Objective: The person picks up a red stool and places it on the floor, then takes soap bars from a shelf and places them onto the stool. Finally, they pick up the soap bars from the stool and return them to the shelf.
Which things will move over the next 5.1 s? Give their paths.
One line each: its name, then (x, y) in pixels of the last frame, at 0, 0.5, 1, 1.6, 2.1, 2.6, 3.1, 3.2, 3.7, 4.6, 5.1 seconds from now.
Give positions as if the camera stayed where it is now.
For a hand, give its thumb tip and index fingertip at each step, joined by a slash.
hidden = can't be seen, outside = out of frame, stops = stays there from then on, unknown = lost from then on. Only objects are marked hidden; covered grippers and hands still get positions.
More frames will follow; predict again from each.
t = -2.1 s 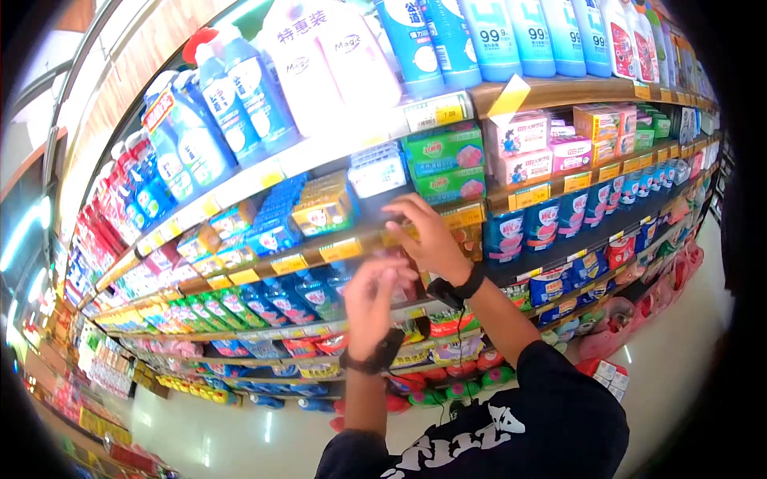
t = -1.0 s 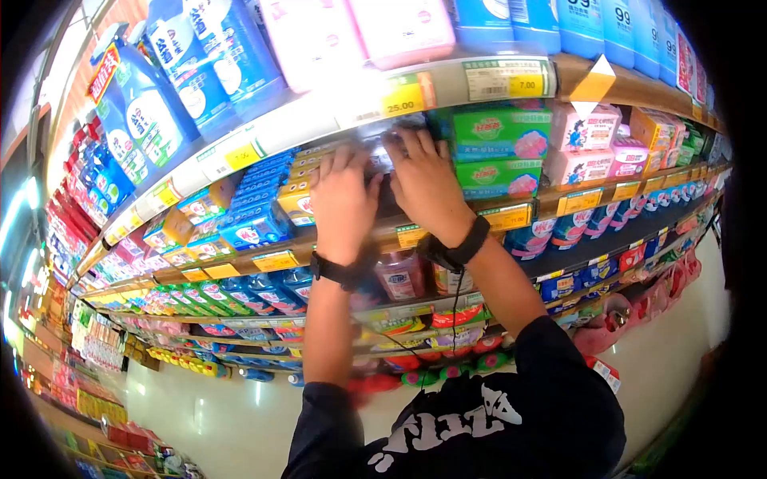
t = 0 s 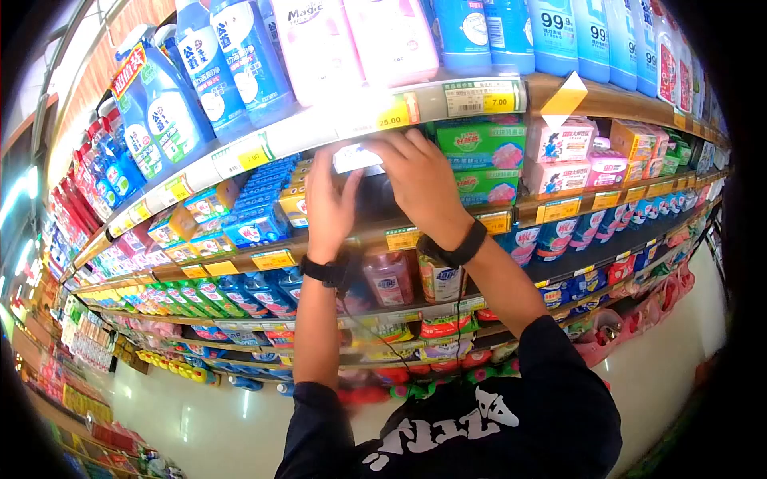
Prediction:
white wrapped soap bar: (361, 158) (367, 193) (387, 330) (474, 461) outside (578, 459) (584, 452) (578, 454) (588, 438) (591, 417) (591, 417)
left hand: (358, 172)/(347, 146) (347, 217)/(324, 185) (360, 336)/(324, 296) (450, 464)/(448, 448) outside/(512, 470) (565, 465)/(565, 451) (579, 455)/(575, 454) (573, 457)/(568, 454) (585, 438)/(579, 437) (599, 421)/(594, 422) (561, 414)/(557, 416)
right hand: (391, 167)/(375, 145) (402, 198)/(413, 152) (439, 331)/(450, 278) (496, 453)/(493, 438) (542, 474)/(543, 462) (585, 467)/(596, 447) (589, 459)/(593, 450) (581, 461)/(586, 452) (593, 441)/(596, 436) (594, 434)/(595, 429) (580, 460)/(577, 468)

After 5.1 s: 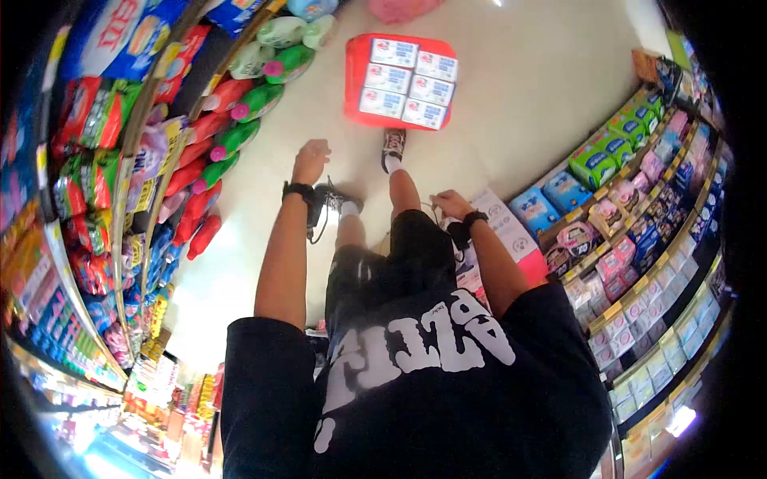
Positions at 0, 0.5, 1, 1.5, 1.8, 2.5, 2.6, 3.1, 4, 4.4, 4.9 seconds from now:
left hand: (326, 146)/(328, 145) (282, 273)/(288, 262) (237, 295)/(240, 281) (233, 295)/(233, 287) (218, 305)/(220, 288) (61, 401)/(58, 399) unknown
right hand: (429, 197)/(433, 208) (371, 234)/(383, 240) (328, 248)/(337, 245) (332, 244)/(337, 248) (310, 248)/(318, 250) (58, 328)/(61, 319) (42, 374)/(42, 366) unknown

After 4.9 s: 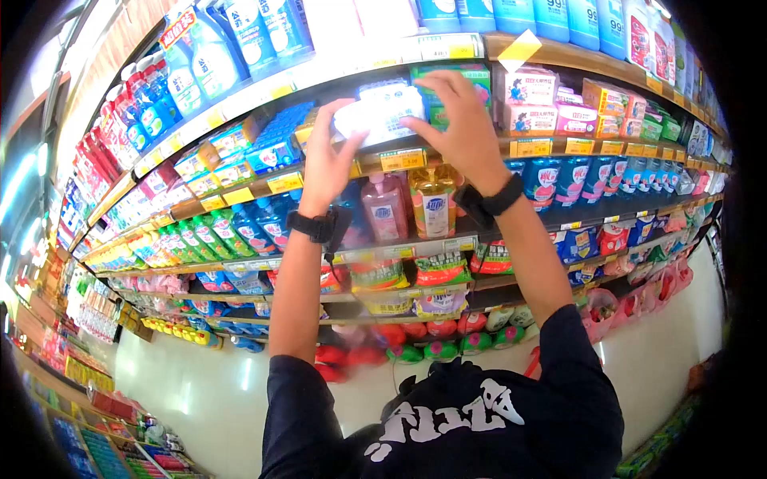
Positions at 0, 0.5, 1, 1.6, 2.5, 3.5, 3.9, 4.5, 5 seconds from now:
white wrapped soap bar: (380, 116) (435, 274) (487, 414) (599, 376) (598, 387) (578, 383) (590, 363) stops
left hand: (365, 132)/(355, 105) (405, 295)/(393, 258) (455, 469)/(462, 440) (579, 392)/(592, 361) (593, 374)/(595, 379) (577, 382)/(573, 378) (591, 357)/(586, 356) (581, 376)/(581, 377) (526, 390)/(526, 391)
right hand: (410, 119)/(425, 88) (497, 303)/(491, 284) (550, 424)/(542, 417) (633, 379)/(624, 383) (615, 396)/(611, 396) (589, 389)/(588, 389) (599, 372)/(600, 372) (585, 413)/(582, 416) (563, 409)/(562, 411)

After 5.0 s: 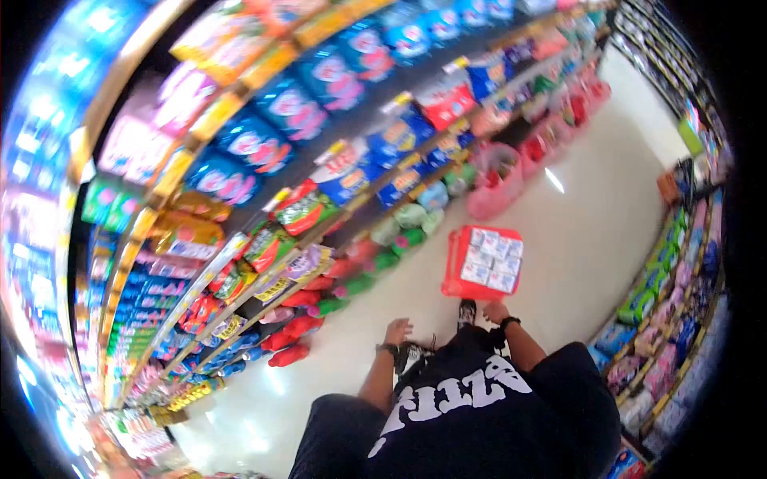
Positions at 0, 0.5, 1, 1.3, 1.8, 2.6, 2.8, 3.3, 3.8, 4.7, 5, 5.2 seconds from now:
white wrapped soap bar: (108, 204) (108, 204) (108, 204) (108, 204) (108, 204) (97, 215) (95, 218) (88, 225) (81, 246) (117, 343) (163, 350) (202, 334)
left hand: (404, 321)/(410, 318) (347, 393)/(348, 387) (292, 397)/(293, 393) (182, 366)/(181, 359) (88, 260)/(84, 255) (104, 231)/(97, 216) (103, 228)/(97, 213) (93, 229)/(82, 220) (83, 255)/(73, 248) (113, 359)/(105, 344) (150, 365)/(143, 351) (182, 351)/(178, 334)
right hand: (480, 309)/(483, 310) (425, 322)/(425, 323) (332, 312)/(335, 309) (198, 301)/(199, 295) (91, 245)/(87, 236) (92, 215)/(93, 208) (90, 219)/(92, 213) (86, 235)/(86, 229) (82, 251)/(77, 247) (108, 361)/(99, 347) (152, 367)/(143, 353) (193, 351)/(186, 335)

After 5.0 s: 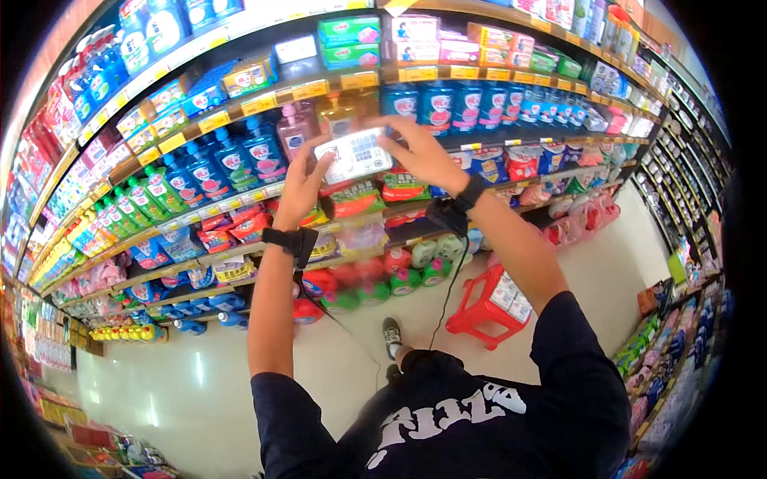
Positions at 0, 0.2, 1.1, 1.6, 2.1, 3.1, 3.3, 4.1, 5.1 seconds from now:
white wrapped soap bar: (354, 156) (392, 175) (549, 269) (521, 312) (512, 300) stops
left hand: (332, 154)/(331, 138) (372, 172)/(371, 159) (547, 257)/(539, 251) (522, 303)/(517, 299) (507, 300)/(503, 294) (514, 284)/(509, 283) (517, 288)/(515, 289) (434, 315)/(438, 314) (312, 352)/(316, 346)
right hand: (381, 141)/(374, 126) (420, 165)/(415, 152) (566, 268)/(566, 267) (534, 311)/(534, 312) (529, 298)/(533, 298) (524, 301)/(528, 301) (523, 318)/(522, 319) (504, 322)/(502, 324) (436, 253)/(433, 255)

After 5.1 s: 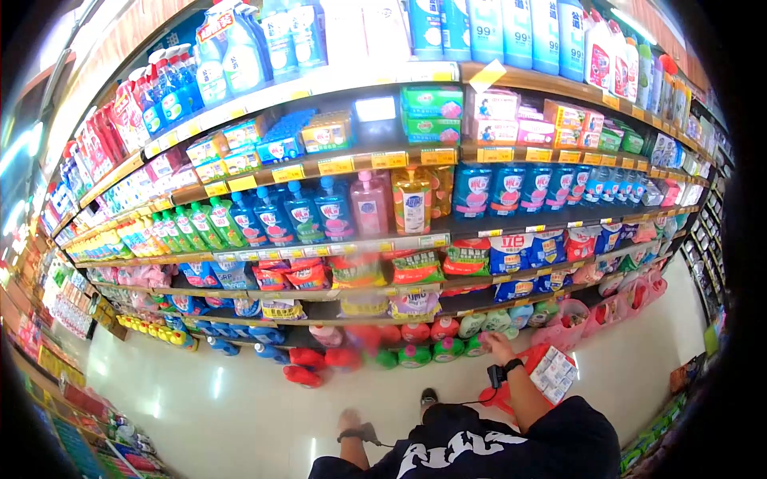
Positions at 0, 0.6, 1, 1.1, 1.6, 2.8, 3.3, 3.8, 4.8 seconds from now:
white wrapped soap bar: (375, 109) (375, 109) hidden hidden hidden (360, 125) (428, 323) (502, 389) (549, 403)
left hand: (344, 407)/(349, 402) (355, 168)/(361, 163) (352, 109)/(344, 100) (353, 109)/(347, 99) (351, 109)/(349, 104) (332, 132)/(331, 114) (412, 312)/(412, 302) (509, 371)/(511, 366) (545, 384)/(572, 389)
right hand: (486, 335)/(482, 336) (387, 148)/(382, 139) (359, 107)/(359, 96) (356, 107)/(360, 92) (358, 95)/(360, 80) (366, 139)/(374, 119) (446, 327)/(449, 339) (523, 410)/(510, 411) (569, 428)/(553, 416)

